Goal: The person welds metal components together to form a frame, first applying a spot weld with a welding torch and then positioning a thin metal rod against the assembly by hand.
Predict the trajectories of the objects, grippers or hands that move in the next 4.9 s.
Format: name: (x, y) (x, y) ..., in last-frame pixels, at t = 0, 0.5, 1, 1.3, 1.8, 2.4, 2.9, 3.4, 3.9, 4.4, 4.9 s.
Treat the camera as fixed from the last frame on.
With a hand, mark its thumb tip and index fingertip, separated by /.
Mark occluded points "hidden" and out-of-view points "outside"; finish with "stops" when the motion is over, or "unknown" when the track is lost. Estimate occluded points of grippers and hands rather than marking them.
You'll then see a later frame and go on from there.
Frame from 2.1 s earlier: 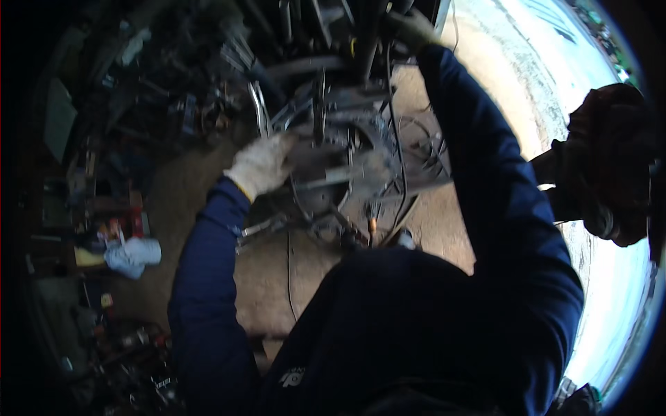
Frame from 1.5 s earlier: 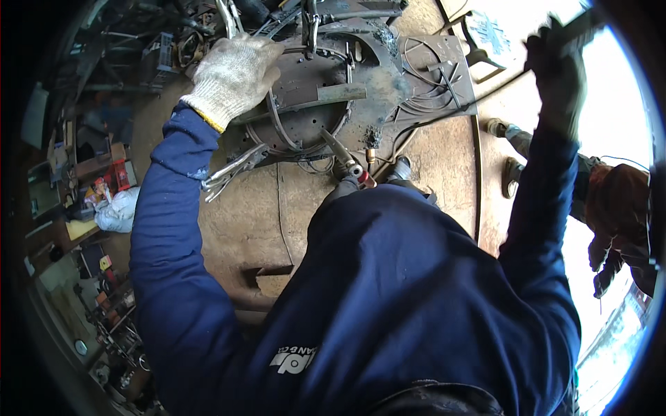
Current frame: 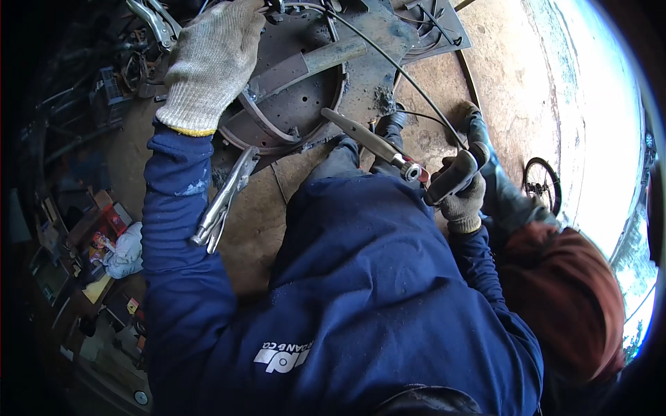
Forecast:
black welding electrode holder: (456, 175) (450, 172) (446, 176) (445, 176) (441, 175) (435, 178) (434, 178) (431, 179) (435, 177) (455, 188) (442, 180)
right hand: (429, 184)/(447, 155) (423, 184)/(442, 158) (426, 182)/(440, 161) (425, 182)/(440, 163) (423, 180)/(439, 159) (417, 182)/(435, 161) (419, 181)/(437, 160) (418, 184)/(437, 161) (424, 176)/(440, 158) (433, 182)/(444, 169) (424, 183)/(442, 160)

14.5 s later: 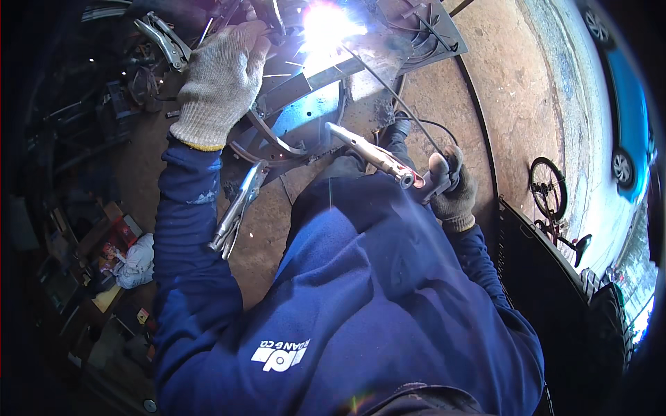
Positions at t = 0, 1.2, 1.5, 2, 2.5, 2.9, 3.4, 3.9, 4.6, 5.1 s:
black welding electrode holder: (438, 175) (464, 175) (473, 166) (484, 151) (525, 93) hidden hidden hidden hidden hidden
left hand: (264, 41)/(260, 26) (262, 38)/(254, 28) (258, 36)/(249, 29) (245, 40)/(238, 41) (250, 44)/(243, 47) (256, 40)/(251, 39) (258, 41)/(256, 37) (258, 34)/(251, 36) (224, 16)/(206, 3) (193, 240)/(190, 234)
right hand: (421, 181)/(440, 157) (438, 180)/(456, 157) (446, 172)/(462, 151) (460, 153)/(470, 140) (509, 108)/(503, 94) unknown

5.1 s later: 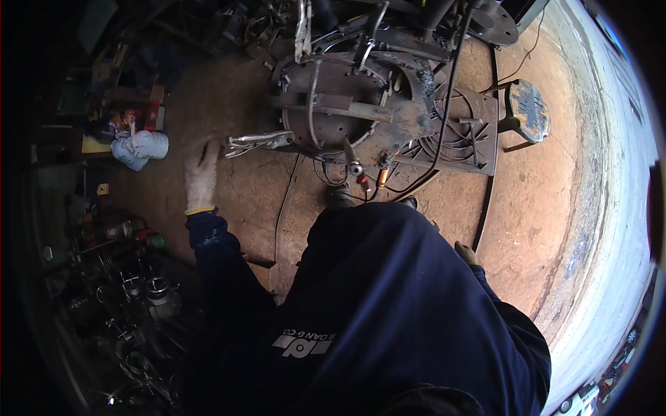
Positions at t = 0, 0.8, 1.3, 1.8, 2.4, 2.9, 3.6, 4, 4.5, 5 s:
left hand: (217, 138)/(216, 136) (270, 133)/(269, 132) (269, 129)/(265, 128) (292, 132)/(295, 122) (296, 129)/(296, 121) (288, 132)/(288, 116) (279, 266)/(278, 265) (253, 156)/(251, 156) (264, 48)/(267, 39) (269, 43)/(275, 41)
right hand: (453, 246)/(454, 248) (412, 246)/(408, 255) (412, 251)/(408, 254) (404, 261)/(403, 264) (399, 252)/(398, 255) (409, 251)/(404, 255) (433, 252)/(431, 257) (434, 241)/(431, 246) (398, 261)/(391, 265) (385, 278)/(379, 283)

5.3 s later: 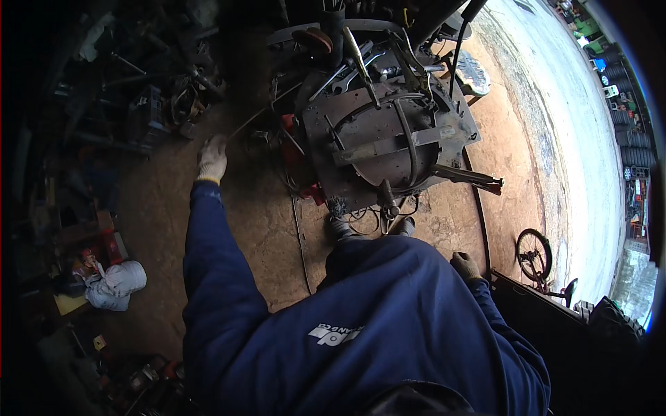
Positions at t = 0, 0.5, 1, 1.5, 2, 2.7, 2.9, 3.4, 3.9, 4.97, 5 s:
thin rusty metal rod: (260, 111) (217, 168) (410, 238) (503, 124) (465, 128) (421, 92) (421, 91) (422, 88) (418, 90) stops
left hand: (221, 142)/(221, 136) (236, 208)/(238, 200) (423, 280)/(417, 256) (493, 204)/(489, 201) (450, 198)/(440, 193) (483, 160)/(476, 160) (487, 145)/(480, 142) (472, 137)/(468, 127) (460, 139)/(456, 129) (465, 143)/(460, 130) (465, 142)/(461, 130)
right hand: (452, 252)/(450, 257) (444, 240)/(441, 248) (481, 184)/(472, 180) (505, 179)/(491, 172) (491, 163)/(483, 157) (458, 102)/(447, 102) (458, 99)/(447, 99) (458, 94)/(448, 92) stops

